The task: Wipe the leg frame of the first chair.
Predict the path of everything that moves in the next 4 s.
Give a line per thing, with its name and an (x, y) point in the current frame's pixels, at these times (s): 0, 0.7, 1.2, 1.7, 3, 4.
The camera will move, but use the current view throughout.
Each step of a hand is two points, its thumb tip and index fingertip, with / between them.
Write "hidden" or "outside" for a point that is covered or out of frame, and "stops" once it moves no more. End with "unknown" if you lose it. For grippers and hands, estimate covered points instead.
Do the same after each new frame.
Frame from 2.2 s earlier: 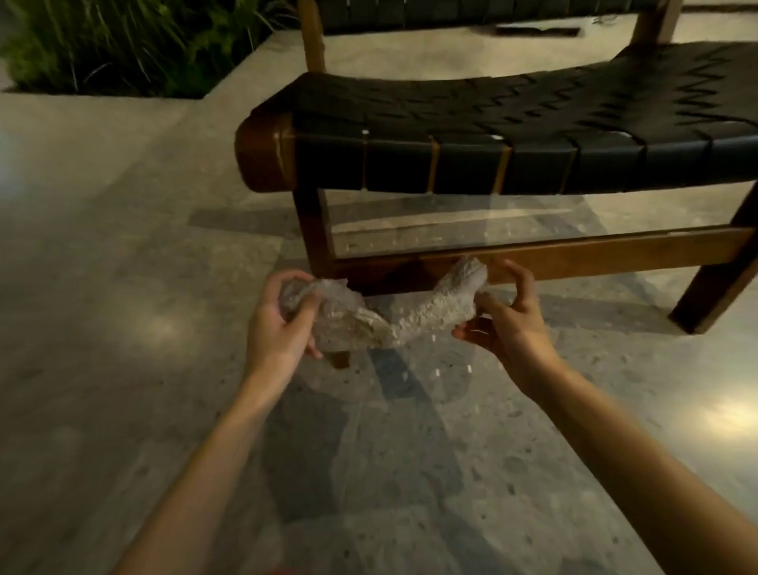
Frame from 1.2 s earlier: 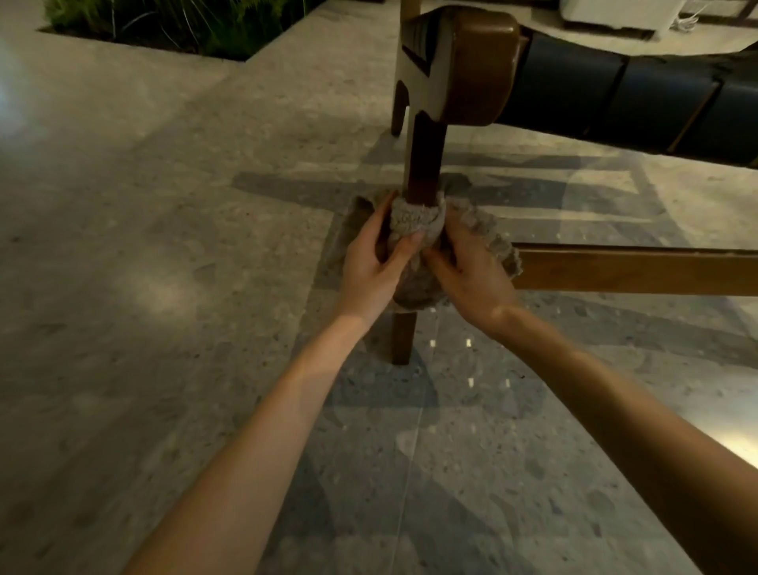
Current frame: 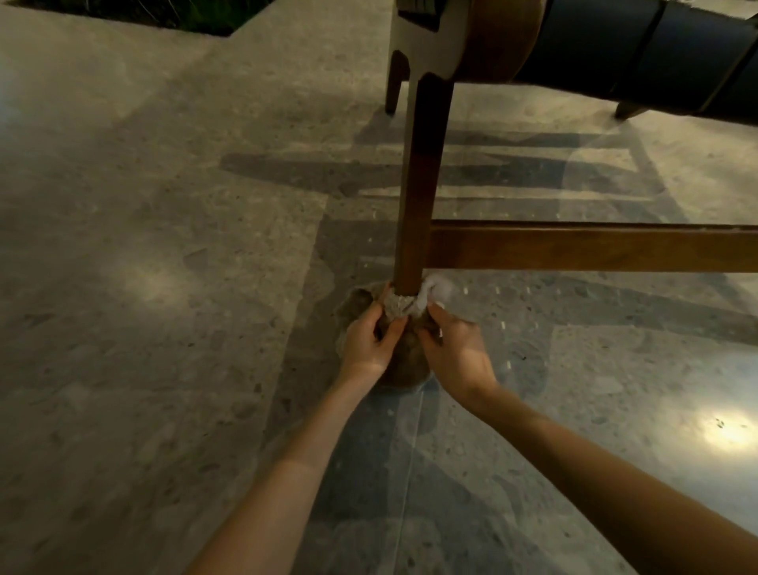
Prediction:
gray fluffy cleaning cloth: (405, 326) (517, 249) (500, 238) (714, 239) (531, 240) (527, 263)
left hand: (402, 316)/(392, 290) (470, 273)/(475, 222) (455, 263)/(466, 219) (679, 246)/(702, 208) (490, 275)/(499, 222) (479, 251)/(464, 257)
right hand: (421, 327)/(410, 314) (554, 259)/(583, 228) (506, 251)/(514, 208) (710, 252)/(717, 220) (544, 252)/(556, 218) (570, 242)/(578, 252)

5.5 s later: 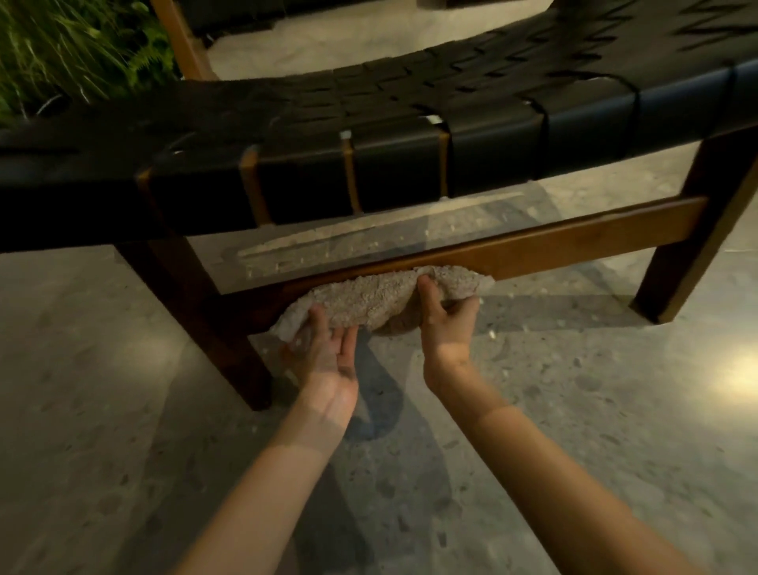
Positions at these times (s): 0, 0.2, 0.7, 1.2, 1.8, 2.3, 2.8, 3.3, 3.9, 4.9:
gray fluffy cleaning cloth: (381, 300) (465, 284) (614, 256) (661, 266) (749, 196) (720, 165) outside outside (717, 257) (675, 285)
left hand: (319, 302)/(314, 307) (397, 300)/(404, 303) (591, 252)/(578, 253) (624, 247)/(596, 261) (687, 189)/(649, 167) (721, 177)/(705, 151) outside/(751, 69) outside/(742, 70) (730, 280)/(726, 222) (678, 286)/(657, 262)
right hand: (424, 281)/(446, 282) (508, 260)/(527, 259) (651, 224)/(643, 228) (718, 232)/(712, 236) outside outside outside outside (734, 239)/(729, 208) (704, 278)/(681, 252)

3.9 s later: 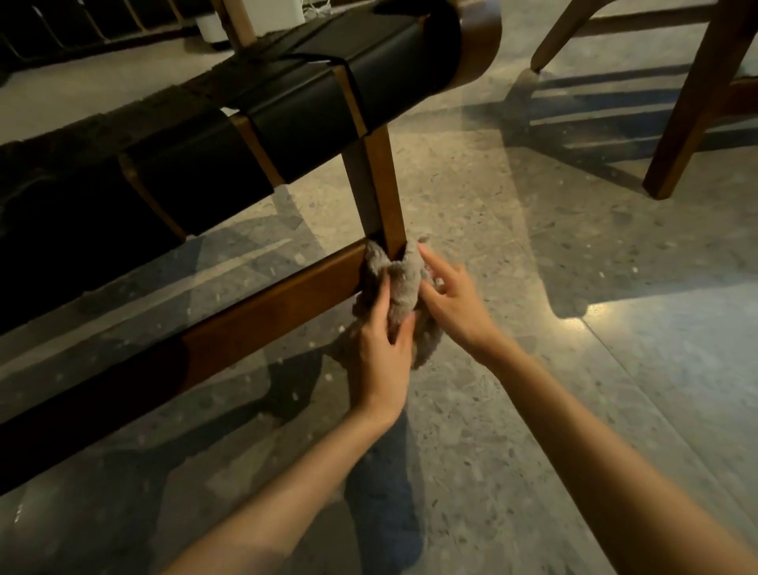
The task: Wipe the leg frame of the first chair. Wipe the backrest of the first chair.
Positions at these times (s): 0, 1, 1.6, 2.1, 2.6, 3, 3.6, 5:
gray fluffy cleaning cloth: (403, 294) (403, 316) (403, 318) (428, 345) (550, 338) hidden hidden hidden
left hand: (414, 315)/(388, 265) (405, 317)/(391, 293) (403, 321)/(393, 306) (425, 333)/(411, 317) (548, 291)/(493, 265) unknown
right hand: (411, 273)/(408, 241) (415, 307)/(398, 284) (412, 308)/(394, 292) (439, 312)/(434, 292) (588, 264)/(576, 249) unknown

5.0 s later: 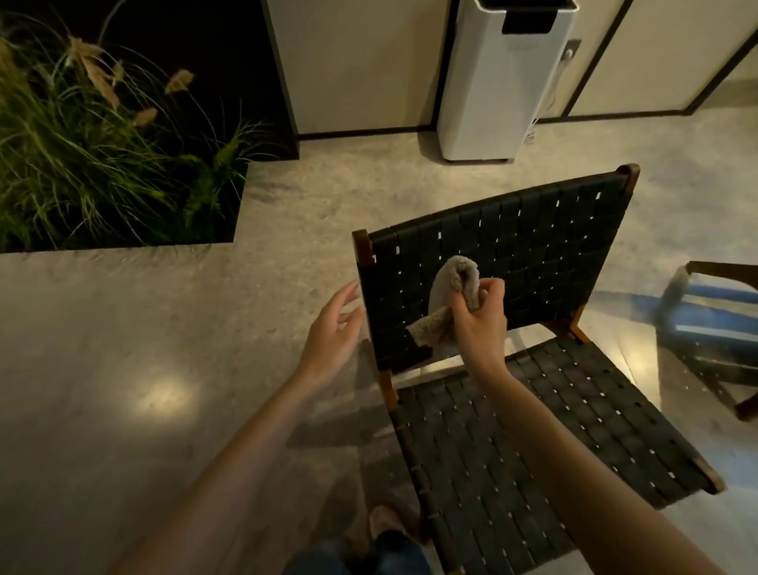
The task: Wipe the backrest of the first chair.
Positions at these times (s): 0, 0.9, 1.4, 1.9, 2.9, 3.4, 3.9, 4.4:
gray fluffy cleaning cloth: (448, 302) (385, 258) (392, 259) (454, 246) (507, 232) (475, 253) (468, 267) (449, 283)
left hand: (363, 306)/(358, 277) (364, 262)/(349, 238) (370, 267)/(352, 244) (386, 270)/(374, 247) (414, 250)/(423, 228) stops
right hand: (454, 286)/(465, 285) (371, 269)/(375, 246) (379, 269)/(378, 249) (434, 250)/(445, 227) (490, 241)/(507, 218) (460, 263)/(471, 244) (452, 277)/(461, 260) (436, 291)/(439, 278)

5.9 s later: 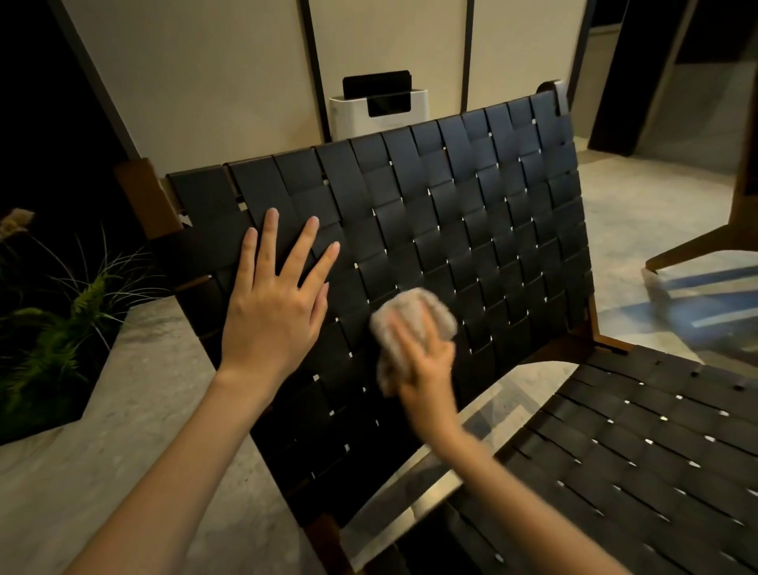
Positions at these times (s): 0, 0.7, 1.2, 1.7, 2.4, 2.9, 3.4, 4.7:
gray fluffy cleaning cloth: (411, 330) (397, 365) (451, 362) (497, 359) (349, 443) (301, 424) (277, 387) (371, 233)
left hand: (322, 282)/(328, 237) (332, 325)/(340, 279) (332, 372)/(346, 328) (331, 370)/(346, 328) (265, 411)/(242, 347) (227, 404)/(206, 341) (198, 366)/(165, 304) (174, 298)/(133, 225)
right hand: (385, 358)/(392, 311) (372, 399)/(374, 354) (423, 391)/(438, 341) (479, 378)/(505, 338) (331, 481)/(327, 428) (274, 468)/(269, 413) (249, 428)/(244, 368) (353, 247)/(377, 206)

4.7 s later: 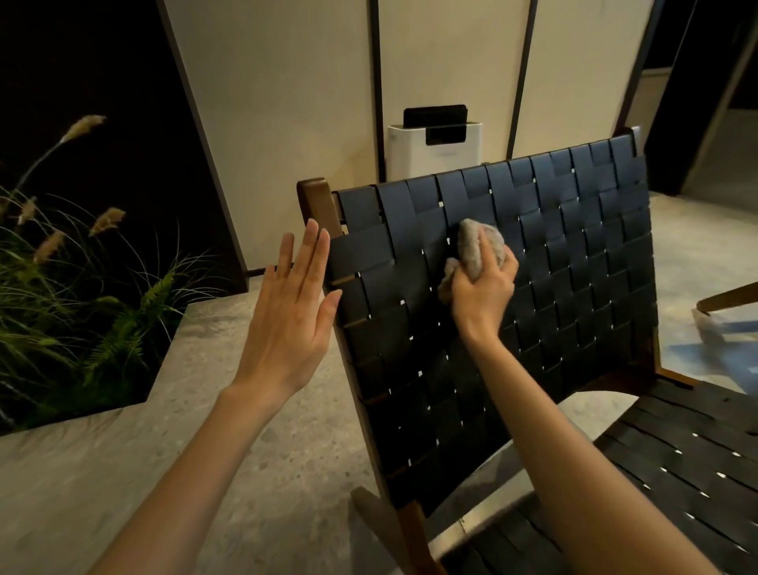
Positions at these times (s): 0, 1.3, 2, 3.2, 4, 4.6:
gray fluffy cleaning cloth: (474, 251) (412, 445) (451, 545) (613, 418) (614, 420) (493, 520)
left hand: (336, 291)/(317, 231) (360, 409)/(346, 357) (381, 515)/(383, 465) (568, 530)/(573, 491) (551, 545)/(551, 504) outside
right hand: (458, 263)/(481, 229) (399, 489)/(391, 450) outside/(424, 552) (604, 435)/(595, 426) (611, 438)/(596, 429) (505, 553)/(472, 540)

